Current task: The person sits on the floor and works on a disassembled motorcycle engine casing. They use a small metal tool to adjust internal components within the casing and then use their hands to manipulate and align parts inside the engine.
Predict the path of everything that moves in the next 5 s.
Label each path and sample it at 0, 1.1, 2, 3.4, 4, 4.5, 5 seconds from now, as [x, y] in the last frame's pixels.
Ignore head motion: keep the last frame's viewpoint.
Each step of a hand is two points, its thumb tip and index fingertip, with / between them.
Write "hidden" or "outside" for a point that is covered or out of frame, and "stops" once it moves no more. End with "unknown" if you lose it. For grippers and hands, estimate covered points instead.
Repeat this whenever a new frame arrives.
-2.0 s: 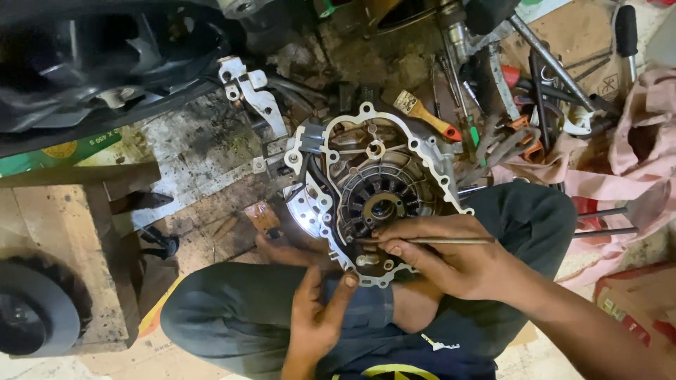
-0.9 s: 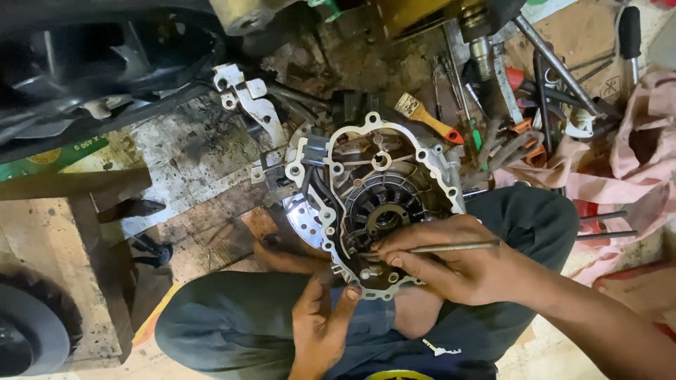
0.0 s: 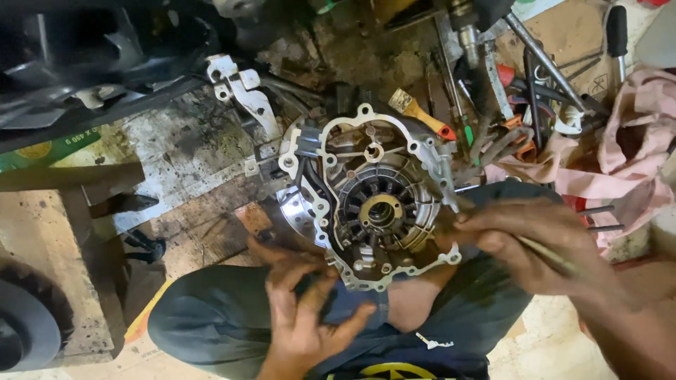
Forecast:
thin metal scraper rod: [520, 239] [390, 204] [401, 208] [413, 219] [421, 219] [596, 163] [492, 142]
silver engine cover with stator: [377, 203] [372, 209] [369, 209] [376, 214] [381, 208] [388, 194] [388, 194]
left hand: [372, 299]/[334, 276] [348, 263]/[349, 256] [346, 255]/[351, 257] [362, 314]/[345, 257] [365, 310]/[332, 278] [247, 305]/[190, 295] [231, 332]/[178, 322]
right hand: [477, 247]/[463, 227] [399, 228]/[379, 211] [402, 221]/[406, 215] [406, 250]/[413, 227] [418, 231]/[417, 219] [541, 190]/[577, 181] [486, 168]/[493, 140]

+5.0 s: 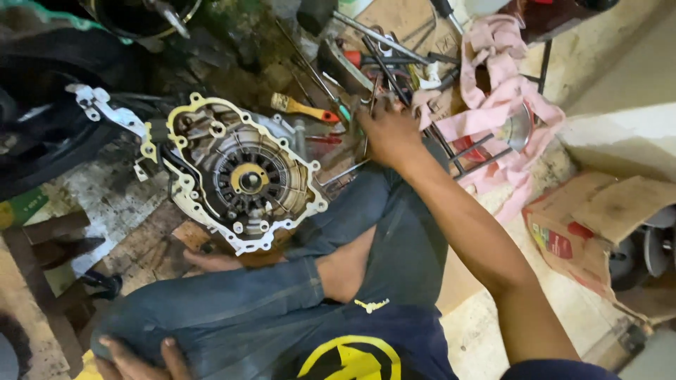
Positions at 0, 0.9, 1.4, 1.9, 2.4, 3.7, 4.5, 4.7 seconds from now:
L-shaped hex key: hidden [372, 143] [389, 218] [348, 263] [342, 270] stops
left hand: [168, 342]/[109, 339] [330, 293]/[322, 271] [378, 247]/[379, 228] [335, 285]/[333, 279] [328, 284]/[326, 276] [322, 275]/[319, 272] [325, 279]/[322, 275] [327, 279]/[324, 274]
right hand: [372, 136]/[365, 111] [377, 158]/[376, 142] [393, 236]/[389, 226] [360, 141]/[365, 143] [372, 137]/[377, 135] [262, 168]/[251, 158] [365, 148]/[371, 141] [365, 148]/[371, 149]

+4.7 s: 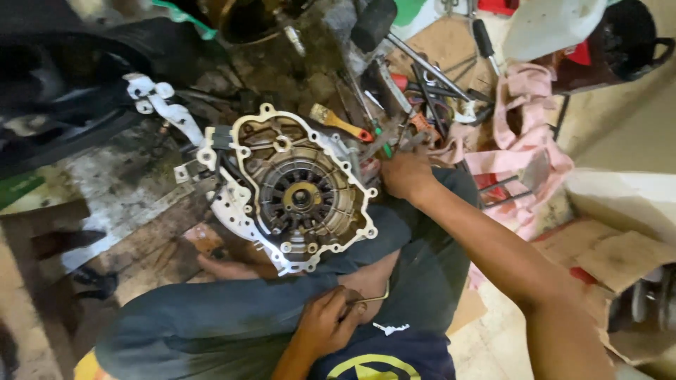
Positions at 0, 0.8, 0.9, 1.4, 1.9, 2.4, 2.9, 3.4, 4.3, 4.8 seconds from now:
L-shaped hex key: [372, 298] [370, 298] [369, 297] [363, 295] [363, 283] [379, 264] [410, 278] [362, 194] [334, 206] [322, 192]
left hand: [360, 309]/[357, 303] [356, 312]/[352, 307] [357, 312]/[352, 305] [350, 316]/[352, 305] [355, 299]/[345, 270] [359, 281]/[357, 266] [358, 276]/[355, 268] [352, 275]/[351, 275] [241, 274]/[235, 264] [219, 247]/[214, 224]
right hand: [391, 176]/[396, 177] [386, 181]/[396, 169] [388, 184]/[392, 168] [346, 232]/[345, 220] [368, 289]/[366, 272] [376, 271]/[367, 257] [414, 277]/[410, 281] [352, 202]/[350, 205] [345, 214]/[324, 224] [356, 241]/[344, 224]

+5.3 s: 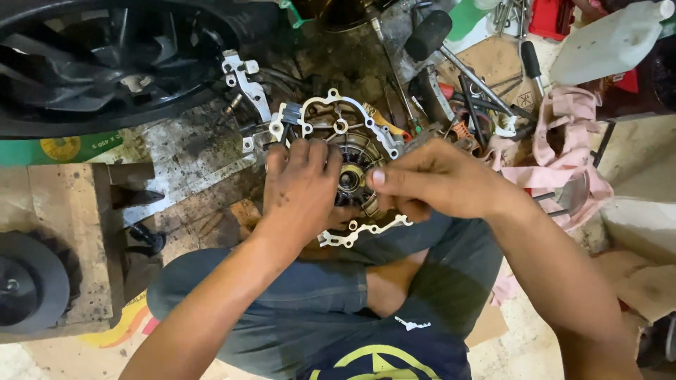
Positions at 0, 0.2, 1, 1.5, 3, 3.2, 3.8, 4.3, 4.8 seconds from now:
L-shaped hex key: [378, 179] [391, 177] [390, 192] [392, 186] [388, 182] [386, 186] [393, 187] [381, 191] [392, 182]
left hand: [356, 206]/[333, 152] [373, 203]/[331, 155] [357, 206]/[336, 146] [355, 208]/[337, 145] [357, 204]/[335, 148] [352, 199]/[333, 147] [361, 204]/[336, 146] [355, 201]/[334, 150] [366, 204]/[335, 149]
right hand: [376, 181]/[383, 214] [384, 156]/[378, 201] [383, 208]/[387, 211] [411, 200]/[376, 190] [385, 161]/[376, 197] [412, 179]/[374, 191] [431, 225]/[379, 198] [375, 210]/[402, 211] [418, 168]/[380, 189]

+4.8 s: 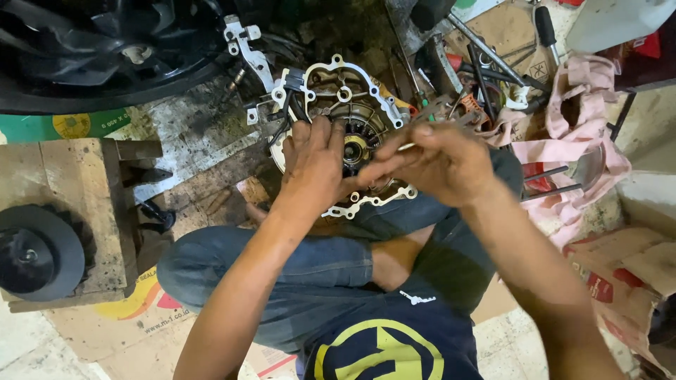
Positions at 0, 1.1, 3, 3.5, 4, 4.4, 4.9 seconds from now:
right hand: [424, 135]/[384, 157] [411, 132]/[383, 163] [425, 163]/[397, 166] [405, 173]/[385, 150] [385, 151]/[405, 173] [425, 149]/[384, 149] [387, 131]/[398, 175]

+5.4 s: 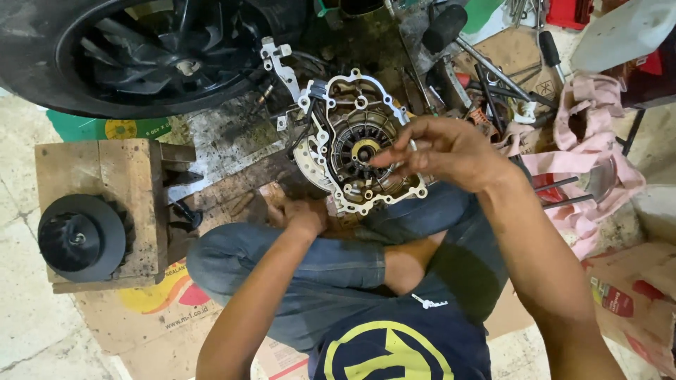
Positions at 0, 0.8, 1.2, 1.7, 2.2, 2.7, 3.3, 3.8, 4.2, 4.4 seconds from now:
L-shaped hex key: [408, 147] [410, 140] [407, 146] [402, 142] [411, 147] [403, 152] [401, 143] [403, 149] [385, 147] [393, 146]
left hand: [315, 213]/[311, 212] [313, 186]/[308, 184] [322, 195]/[328, 206] [343, 200]/[322, 226] [342, 200]/[319, 230] [339, 198]/[328, 225] [338, 199]/[330, 220] [336, 202]/[327, 207] [335, 197]/[322, 226] [340, 197]/[323, 228]
right hand: [415, 159]/[398, 150] [429, 129]/[394, 141] [396, 164]/[399, 161] [403, 124]/[401, 162] [412, 140]/[407, 129] [399, 143]/[431, 154] [408, 152]/[395, 151] [394, 165]/[388, 160] [376, 143]/[392, 152] [381, 140]/[419, 137]

